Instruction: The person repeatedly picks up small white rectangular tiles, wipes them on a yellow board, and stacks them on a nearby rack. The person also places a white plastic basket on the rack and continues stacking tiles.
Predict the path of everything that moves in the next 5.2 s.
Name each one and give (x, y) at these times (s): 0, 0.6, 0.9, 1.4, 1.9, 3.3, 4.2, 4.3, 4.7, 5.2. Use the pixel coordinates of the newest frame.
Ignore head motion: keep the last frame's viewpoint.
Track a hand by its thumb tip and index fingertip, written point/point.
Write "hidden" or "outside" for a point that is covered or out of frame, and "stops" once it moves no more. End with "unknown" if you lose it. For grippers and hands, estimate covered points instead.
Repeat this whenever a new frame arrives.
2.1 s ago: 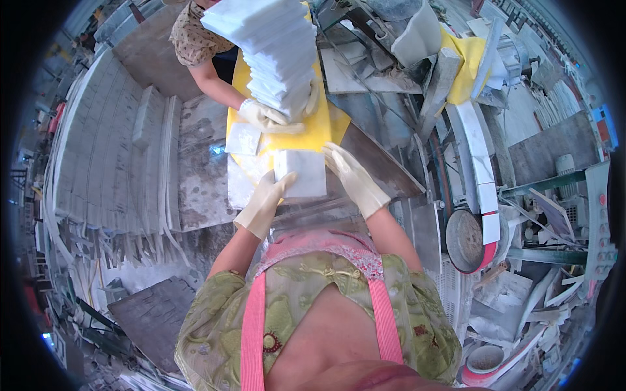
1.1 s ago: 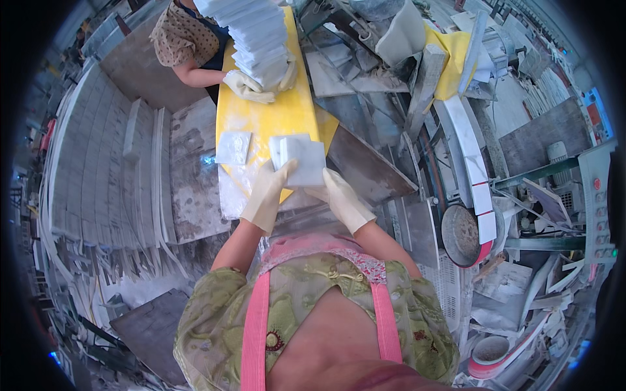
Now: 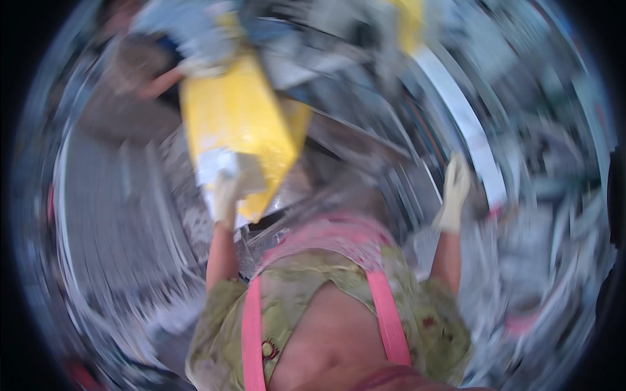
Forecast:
stack of small white tiles: (242, 174) (239, 174) (241, 175) (241, 173) (241, 171) (247, 169) (250, 180) (249, 178) (250, 173) (251, 160)
small bunch of white tiles: (490, 182) (490, 182) (493, 167) (487, 163) (325, 148) hidden hidden hidden hidden hidden
left hand: (242, 172)/(234, 172) (244, 176)/(231, 179) (245, 174)/(230, 179) (247, 174)/(232, 177) (251, 167)/(240, 175) (264, 166)/(236, 174) (258, 174)/(236, 193) (255, 175)/(234, 192) (266, 177)/(221, 175) (267, 165)/(241, 165)
right hand: (450, 164)/(454, 157) (481, 200)/(501, 180) (483, 182)/(506, 160) (478, 178)/(493, 153) (343, 135)/(327, 136) (237, 144)/(236, 145) (238, 163)/(235, 161) (239, 160)/(236, 159) (246, 151)/(242, 153) (245, 150)/(243, 143)

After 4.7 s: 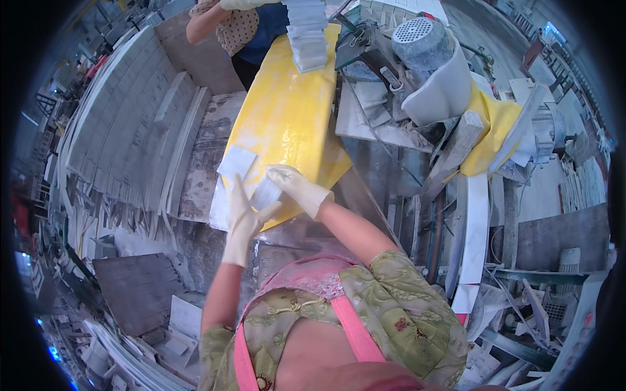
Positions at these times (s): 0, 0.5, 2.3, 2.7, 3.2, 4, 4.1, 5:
stack of small white tiles: (265, 194) (273, 182) (245, 179) (267, 179) (256, 172) (262, 171) (262, 172) (259, 180)
small bunch of white tiles: (466, 298) (466, 298) (471, 288) (464, 275) (269, 188) hidden hidden hidden
left hand: (276, 205)/(241, 177) (284, 195)/(262, 179) (247, 187)/(227, 163) (271, 190)/(249, 173) (270, 176)/(253, 175) (275, 185)/(243, 159) (275, 187)/(242, 161) (275, 186)/(240, 166)
right hand: (273, 176)/(269, 171) (274, 170)/(277, 161) (454, 287)/(475, 272) (473, 262)/(474, 256) (274, 173)/(282, 179) (266, 207)/(277, 153) (263, 209)/(268, 153) (257, 167)/(255, 170)

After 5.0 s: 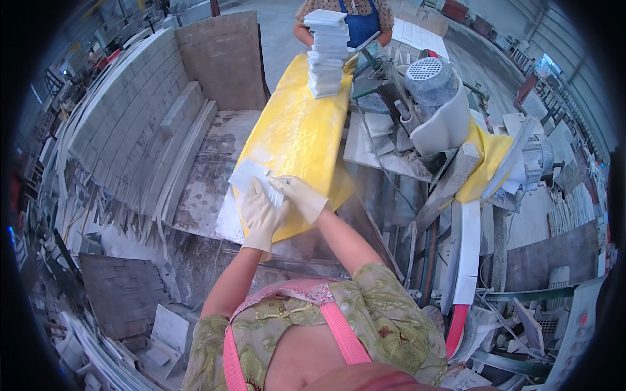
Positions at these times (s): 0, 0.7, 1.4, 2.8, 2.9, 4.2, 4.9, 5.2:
stack of small white tiles: (271, 194) (276, 192) (275, 195) (267, 192) (267, 192) (266, 192) (278, 191) (282, 187)
small bunch of white tiles: (465, 289) (465, 289) (465, 289) (465, 289) (465, 289) (466, 291) (304, 194) hidden
left hand: (285, 201)/(253, 179) (285, 204)/(251, 178) (284, 191)/(253, 173) (277, 186)/(245, 166) (277, 186)/(245, 166) (277, 188)/(251, 166) (290, 194)/(257, 171) (295, 193)/(259, 171)
right hand: (272, 180)/(268, 184) (292, 200)/(292, 188) (282, 224)/(290, 178) (448, 308)/(461, 295) (453, 319)/(470, 305) (461, 289)/(474, 277) (294, 198)/(300, 202) (266, 210)/(284, 197)

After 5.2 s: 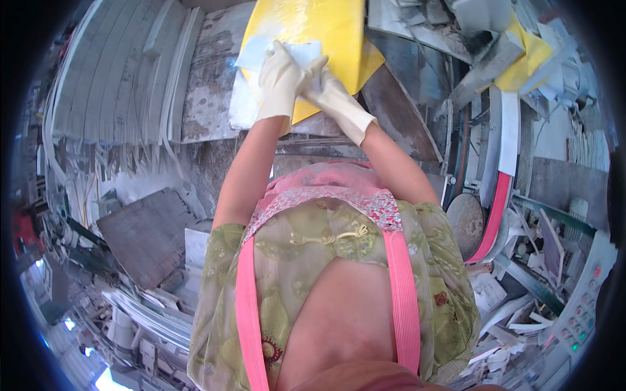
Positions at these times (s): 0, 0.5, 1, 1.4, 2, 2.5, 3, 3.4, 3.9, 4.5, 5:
stack of small white tiles: (303, 59) (289, 64) (277, 67) (279, 65) (302, 63) (308, 61) (310, 63) (303, 71) (297, 74) (291, 76) (302, 78)
small bunch of white tiles: (508, 161) (514, 167) (512, 161) (512, 137) (453, 93) (321, 66) hidden hidden hidden hidden hidden
left hand: (320, 63)/(270, 46) (299, 63)/(258, 42) (282, 60)/(246, 41) (287, 63)/(252, 43) (318, 64)/(268, 41) (323, 65)/(282, 41) (325, 80)/(280, 43) (319, 82)/(275, 48) (291, 79)/(268, 89) (300, 74)/(247, 100) (317, 73)/(276, 58)
right hand: (288, 85)/(305, 70) (503, 159)/(510, 151) (496, 161)/(508, 153) (500, 140)/(507, 125) (463, 92)/(453, 86) (318, 70)/(328, 75) (345, 75)/(338, 59) (324, 62)/(313, 44) (294, 34)/(275, 51) (297, 30)/(283, 33) (291, 40)/(277, 41)

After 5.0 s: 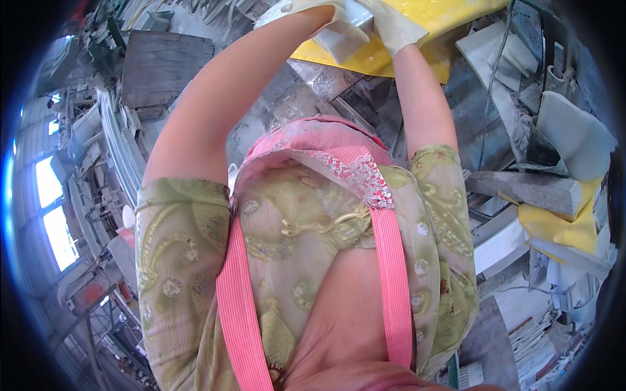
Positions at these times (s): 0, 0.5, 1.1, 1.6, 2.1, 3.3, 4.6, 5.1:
stack of small white tiles: (344, 29) (337, 23) outside outside outside outside outside outside
left hand: (359, 34)/outside (353, 28)/outside outside outside outside outside outside outside
right hand: outside (395, 11)/(385, 0) (338, 41)/(377, 43) (359, 21)/(360, 26) outside/(319, 8) outside outside outside

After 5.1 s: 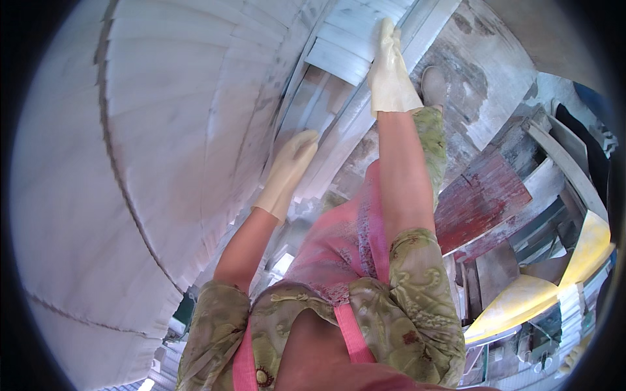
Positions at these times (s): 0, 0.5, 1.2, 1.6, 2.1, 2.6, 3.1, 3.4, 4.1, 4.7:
left hand: (313, 146)/(312, 135) (300, 101)/(310, 94) (278, 101)/(297, 86) (282, 103)/(297, 86) (287, 105)/(300, 86) (280, 114)/(297, 99) (287, 122)/(299, 111) (288, 117)/(300, 108) (290, 120)/(298, 116) (270, 109)/(298, 105)
right hand: (368, 49)/(384, 23) (342, 41)/(355, 11) (360, 44)/(390, 27) (356, 50)/(370, 53) (338, 46)/(347, 13) (337, 40)/(337, 11) (342, 8)/outside (391, 34)/(393, 8) (380, 83)/(367, 47) (353, 60)/(376, 38)

